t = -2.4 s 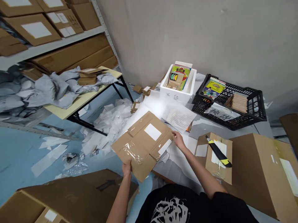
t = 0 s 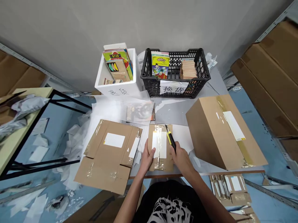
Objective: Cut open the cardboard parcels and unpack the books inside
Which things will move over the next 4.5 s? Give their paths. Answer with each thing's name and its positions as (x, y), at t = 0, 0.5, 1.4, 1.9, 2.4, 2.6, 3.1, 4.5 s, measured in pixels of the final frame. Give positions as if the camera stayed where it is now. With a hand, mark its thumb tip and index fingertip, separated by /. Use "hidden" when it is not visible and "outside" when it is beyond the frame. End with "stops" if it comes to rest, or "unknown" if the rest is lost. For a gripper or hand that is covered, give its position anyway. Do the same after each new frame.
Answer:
small cardboard parcel: (160, 147) (161, 147) (161, 145) (163, 147) (163, 146) (162, 145) (161, 145) (152, 137)
black and yellow utility knife: (171, 139) (164, 136) (164, 138) (165, 161) (165, 174) (168, 184) (186, 147) (169, 136)
left hand: (154, 148)/(148, 139) (154, 148)/(148, 139) (152, 147)/(149, 138) (153, 147)/(149, 138) (153, 147)/(149, 138) (152, 147)/(147, 138) (173, 147)/(157, 131) (155, 154)/(152, 138)
right hand: (170, 147)/(170, 143) (163, 145)/(163, 132) (162, 151)/(161, 137) (163, 177)/(161, 161) (167, 199)/(160, 175) (174, 205)/(167, 179) (187, 161)/(189, 145) (180, 143)/(173, 133)

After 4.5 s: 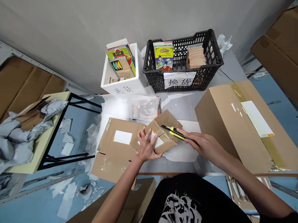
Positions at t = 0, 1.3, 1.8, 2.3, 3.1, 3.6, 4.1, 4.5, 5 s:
small cardboard parcel: (158, 134) (154, 137) (152, 134) (151, 132) (165, 131) (166, 131) (155, 133) (157, 135) (171, 136)
black and yellow utility knife: (175, 133) (163, 137) (168, 146) (184, 136) (189, 147) (198, 150) (195, 146) (192, 143) (184, 137)
left hand: (161, 151)/(158, 134) (158, 156)/(154, 139) (155, 152)/(145, 139) (159, 144)/(150, 128) (156, 138)/(172, 143) (170, 132)/(186, 133) (148, 148)/(162, 154) (154, 152)/(171, 141) (173, 152)/(166, 126)
right hand: (187, 140)/(178, 130) (178, 144)/(167, 135) (185, 153)/(172, 143) (196, 148)/(188, 134) (193, 152)/(193, 141) (201, 155)/(200, 145) unknown

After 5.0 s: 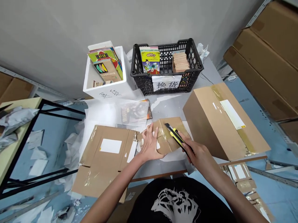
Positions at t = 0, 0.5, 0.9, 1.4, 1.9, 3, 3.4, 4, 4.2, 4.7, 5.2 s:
small cardboard parcel: (164, 137) (163, 138) (164, 138) (164, 138) (164, 138) (155, 157) (157, 159) (156, 159) (154, 159) (146, 157) (158, 170)
black and yellow utility knife: (176, 136) (179, 139) (179, 141) (180, 147) (182, 156) (170, 130) stops
left hand: (166, 152)/(159, 127) (170, 152)/(164, 128) (170, 152)/(164, 128) (171, 152)/(164, 128) (169, 152)/(164, 128) (168, 154)/(159, 138) (157, 155)/(155, 141) (145, 147)/(150, 144) (141, 143)/(144, 143) (138, 137)/(141, 137) (152, 172)/(154, 170)
right hand: (184, 143)/(177, 131) (188, 148)/(180, 135) (191, 153)/(181, 137) (194, 161)/(184, 143) (197, 174)/(186, 154) (176, 131)/(178, 126) (168, 151)/(180, 144) (171, 153)/(180, 146) (169, 154)/(178, 144) (164, 167)/(163, 162) (165, 171)/(163, 170)

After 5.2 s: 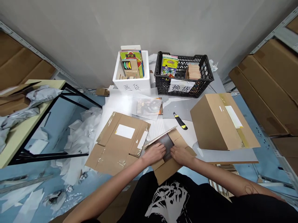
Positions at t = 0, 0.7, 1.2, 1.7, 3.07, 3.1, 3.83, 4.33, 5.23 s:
small cardboard parcel: (168, 153) (166, 151) (165, 151) (166, 157) (153, 141) (153, 138) (167, 133) (169, 137) (167, 131)
black and yellow utility knife: (181, 121) (181, 121) (181, 121) (181, 121) (181, 121) (181, 121) (181, 121) (178, 119) (166, 123)
American flag book in foam wrap: (166, 146) (166, 146) (166, 144) (166, 132) (144, 107) stops
left hand: (164, 152)/(165, 152) (150, 144)/(152, 137) (156, 140)/(159, 136) (154, 131)/(155, 130) (130, 133)/(132, 128) (130, 132)/(132, 126) (154, 129)/(145, 122) (155, 137)/(149, 131) (161, 130)/(155, 124)
right hand: (173, 154)/(171, 154) (184, 142)/(180, 133) (186, 141)/(180, 133) (185, 142)/(180, 134) (182, 152)/(180, 145) (182, 151)/(180, 146) (185, 146)/(184, 151) (180, 128)/(181, 122) (175, 130)/(170, 123)

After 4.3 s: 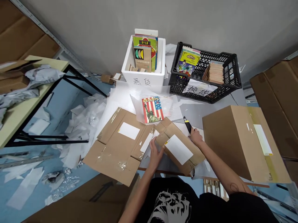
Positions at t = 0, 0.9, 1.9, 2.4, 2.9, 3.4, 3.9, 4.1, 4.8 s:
small cardboard parcel: (179, 148) (177, 142) (180, 141) stops
black and yellow utility knife: (188, 126) (178, 131) (180, 134) (190, 143) (207, 154) (212, 162) (222, 168) (217, 163) (231, 180)
left hand: (163, 146)/(156, 137) (171, 138)/(164, 131) (171, 138)/(164, 131) (171, 138)/(163, 131) (171, 137)/(162, 129) (171, 137)/(161, 129) (171, 137)/(161, 128) stops
right hand: (189, 136)/(191, 129) (189, 144)/(183, 134) (196, 152)/(181, 137) (209, 164)/(190, 146) (221, 178)/(200, 157) (236, 196)/(210, 166) (234, 195)/(213, 168) (225, 184)/(205, 162) (231, 195)/(221, 176)

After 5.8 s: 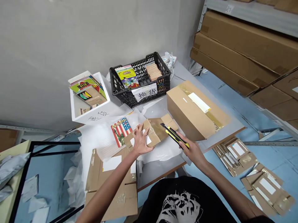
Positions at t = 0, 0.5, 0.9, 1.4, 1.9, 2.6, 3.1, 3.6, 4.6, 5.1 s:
small cardboard parcel: (150, 133) (146, 133) (145, 133) (145, 134) (146, 136) (139, 129) (136, 133) (145, 130) (146, 127) (141, 125)
black and yellow utility knife: (174, 135) (156, 129) (155, 132) (157, 137) (163, 144) (169, 149) (160, 138) (157, 148) stops
left hand: (154, 146)/(150, 128) (152, 145)/(145, 128) (152, 145)/(144, 129) (152, 145)/(144, 129) (154, 145)/(148, 130) (147, 135)/(135, 123) (149, 129)/(135, 119) (147, 133)/(137, 123) (134, 128)/(136, 119) (135, 128)/(128, 119)
right hand: (181, 143)/(176, 133) (166, 136)/(162, 128) (167, 139)/(162, 132) (171, 146)/(165, 136) (176, 154)/(170, 143) (182, 158)/(175, 147) (166, 140)/(164, 135) unknown

